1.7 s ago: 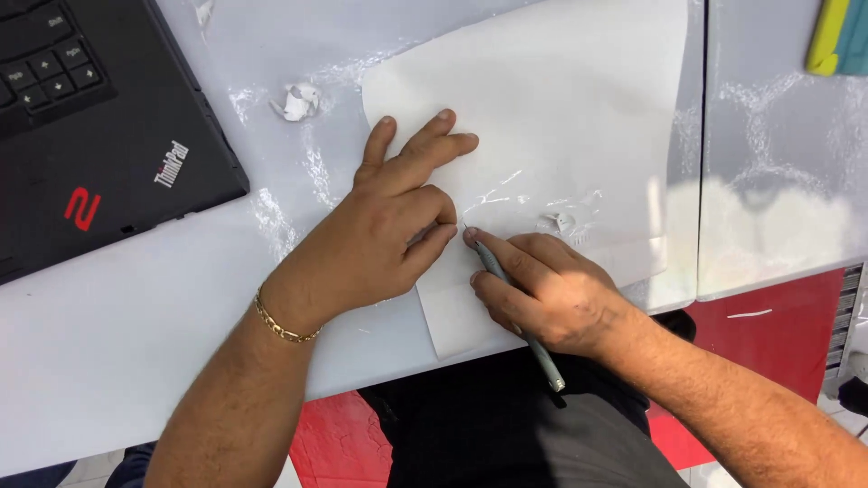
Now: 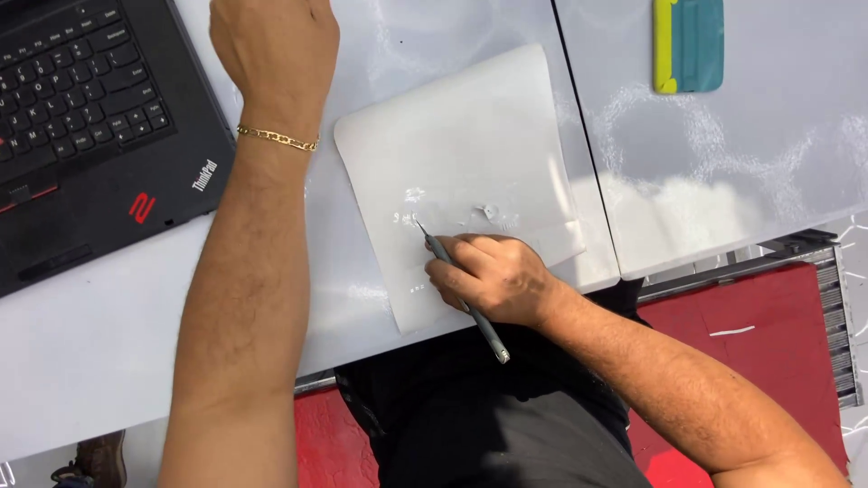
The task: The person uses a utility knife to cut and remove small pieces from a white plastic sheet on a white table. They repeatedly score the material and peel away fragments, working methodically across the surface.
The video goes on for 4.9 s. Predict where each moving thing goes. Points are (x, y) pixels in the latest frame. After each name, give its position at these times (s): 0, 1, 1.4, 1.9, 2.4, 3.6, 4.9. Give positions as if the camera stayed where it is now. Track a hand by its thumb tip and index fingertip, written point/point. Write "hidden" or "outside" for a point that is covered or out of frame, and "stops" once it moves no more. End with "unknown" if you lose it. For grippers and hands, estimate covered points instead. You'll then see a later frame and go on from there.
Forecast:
gray utility knife: (464, 293) (552, 255) (538, 255) (542, 255) (542, 254) (550, 241) (510, 226)
left hand: outside/(297, 9) (427, 244)/(421, 144) (414, 205)/(421, 151) (412, 211)/(417, 147) (436, 221)/(445, 179) (473, 215)/(462, 227) (439, 186)/(457, 170)
right hand: (438, 268)/(433, 263) (520, 233)/(538, 214) (509, 232)/(522, 220) (513, 232)/(525, 218) (519, 229)/(526, 218) (528, 216)/(535, 212) (471, 215)/(487, 201)

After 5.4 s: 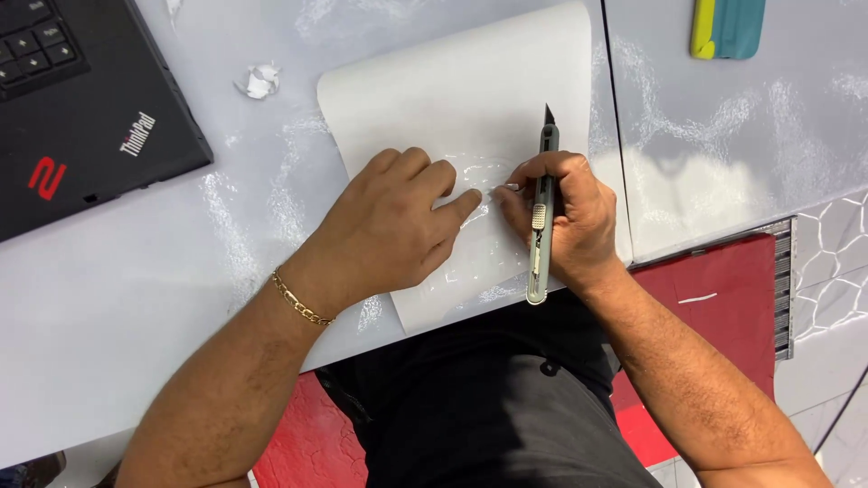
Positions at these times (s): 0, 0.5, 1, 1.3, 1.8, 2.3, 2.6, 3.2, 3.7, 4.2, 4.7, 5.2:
gray utility knife: (542, 206) (548, 205) (568, 193) (570, 192) (597, 206) (557, 212) (557, 212) (572, 206) (574, 201) (597, 207) (579, 212) (583, 214)
crinkled white vinyl scrap: (507, 188) (500, 190) (511, 190) (514, 188) (523, 198) (501, 200) (503, 202) (502, 201) (504, 196) (504, 198) (518, 195) (517, 198)
left hand: (447, 215)/(464, 203) (455, 224)/(463, 201) (458, 227)/(466, 204) (460, 229)/(467, 205) (464, 230)/(471, 207) (473, 232)/(481, 208) (472, 234)/(481, 209) (470, 236)/(477, 211) (468, 235)/(474, 211) (467, 237)/(473, 214) (497, 219)/(478, 203) (492, 204)/(481, 203)
right hand: (503, 185)/(528, 179) (506, 182)/(536, 176) (529, 174)/(556, 160) (537, 172)/(561, 156) (533, 214)/(571, 159) (514, 194)/(546, 191) (517, 196)/(544, 189) (527, 194)/(561, 184) (529, 187)/(564, 179) (558, 179)/(590, 175) (531, 190)/(569, 185) (538, 195)/(572, 185)

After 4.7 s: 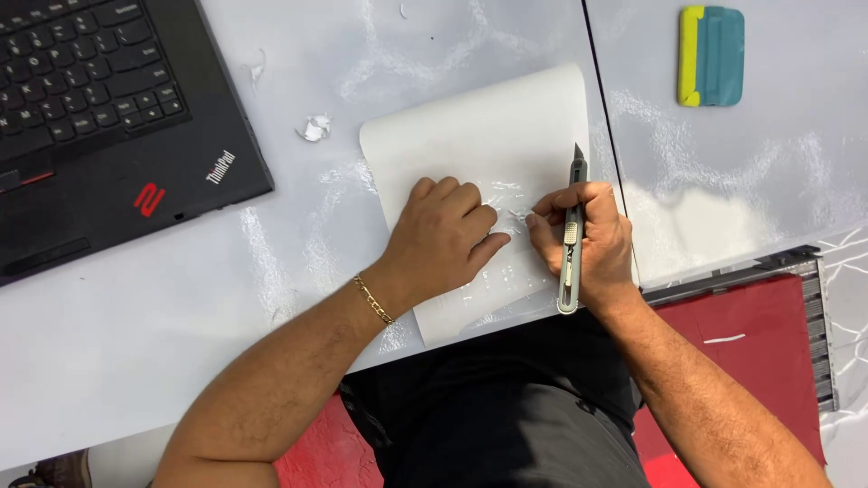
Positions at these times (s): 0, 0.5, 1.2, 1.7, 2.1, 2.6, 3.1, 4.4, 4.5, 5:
gray utility knife: (572, 230) (577, 232) (576, 226) (581, 227) (579, 222) (581, 222) (598, 219) (577, 228) (576, 228) (570, 230)
left hand: (501, 237)/(485, 224) (496, 223)/(487, 223) (302, 174)/(262, 156) (181, 206)/(111, 184) (476, 248)/(465, 207) (493, 184)/(483, 164) (496, 198)/(489, 183) (509, 216)/(496, 218) (509, 217)/(493, 222) (506, 218)/(487, 225)
right hand: (530, 213)/(562, 207) (537, 217)/(565, 207) (543, 213)/(565, 200) (547, 214)/(569, 202) (547, 210)/(568, 199) (550, 208)/(570, 197) (560, 200)/(588, 188) (533, 215)/(562, 202) stops

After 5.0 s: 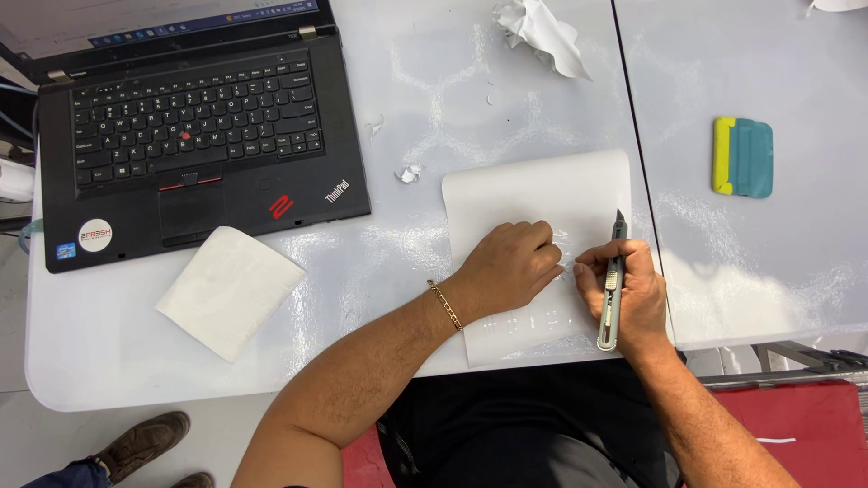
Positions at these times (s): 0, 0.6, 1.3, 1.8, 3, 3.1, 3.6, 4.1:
gray utility knife: (613, 281) (627, 273) (677, 274) (620, 281) (619, 273) stops
right hand: (577, 266)/(602, 258) (595, 258)/(617, 252) (658, 245)/(670, 245) (578, 275)/(602, 261) (586, 257)/(609, 251) (588, 257)/(610, 250) (592, 254)/(615, 251) (595, 252)/(618, 251)

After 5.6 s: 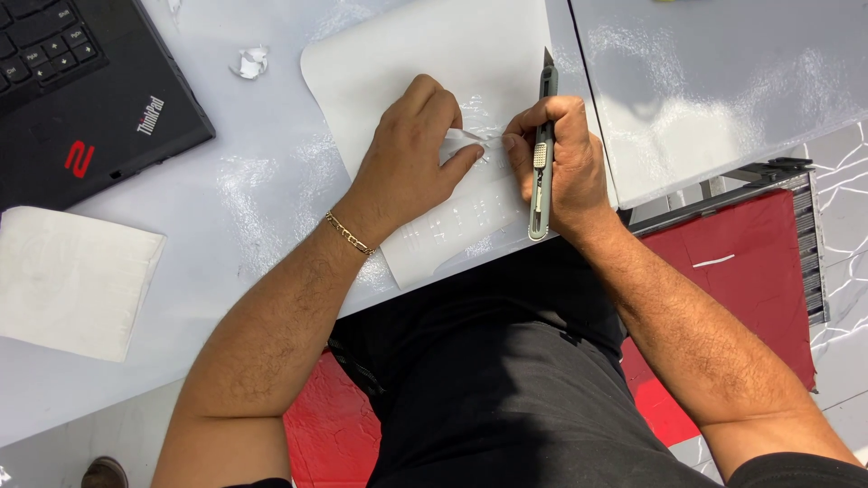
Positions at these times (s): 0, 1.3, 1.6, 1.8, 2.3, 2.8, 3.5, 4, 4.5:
crinkled white vinyl scrap: (465, 138) (483, 140) (487, 141) (486, 140) (486, 140) (491, 137) (483, 127) (478, 135) (470, 135)
left hand: (477, 150)/(453, 134) (473, 147)/(509, 93) (475, 146)/(511, 88) (476, 146)/(510, 97) (473, 143)/(508, 103) (480, 134)/(498, 128) (489, 131)/(500, 117) (488, 136)/(492, 144) (483, 132)/(483, 139)
right hand: (507, 138)/(533, 120) (503, 150)/(530, 127) (502, 149)/(527, 128) (502, 152)/(527, 130) (502, 161)/(523, 134) (507, 148)/(533, 122) (506, 160)/(528, 136) stops

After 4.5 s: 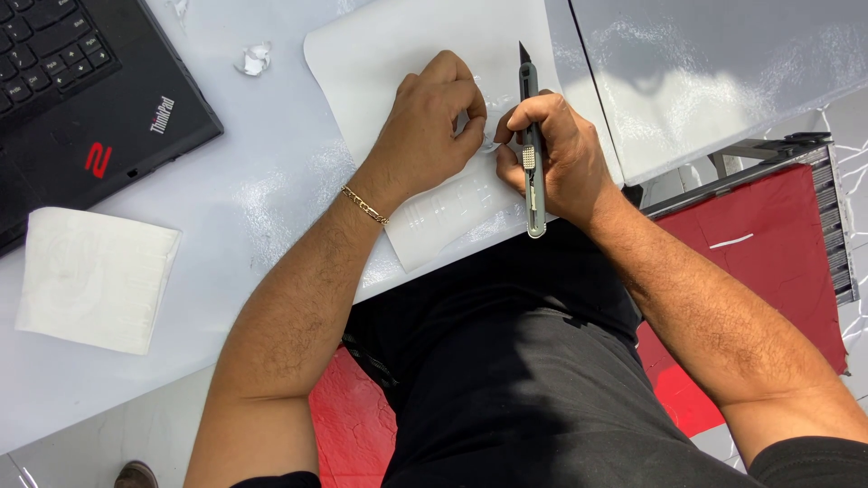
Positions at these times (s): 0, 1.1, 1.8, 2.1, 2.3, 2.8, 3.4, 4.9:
gray utility knife: (530, 144) (534, 128) (565, 106) (557, 96) (573, 94) (667, 45) (618, 100) (608, 130)
crinkled white vinyl scrap: (462, 123) (471, 125) (463, 135) (473, 138) (477, 128) (476, 115) (477, 108) (480, 108)
left hand: (476, 120)/(476, 127) (476, 130)/(472, 131) (467, 140)/(461, 140) (473, 154)/(460, 153) (481, 161)/(454, 150) (496, 152)/(458, 144) (479, 128)/(450, 130) (487, 129)/(456, 124)
right hand: (502, 151)/(516, 125) (506, 137)/(523, 107) (520, 108)/(554, 76) (499, 122)/(548, 77) (520, 93)/(559, 62) (592, 66)/(580, 54) (553, 110)/(559, 97) (555, 119)/(560, 109)

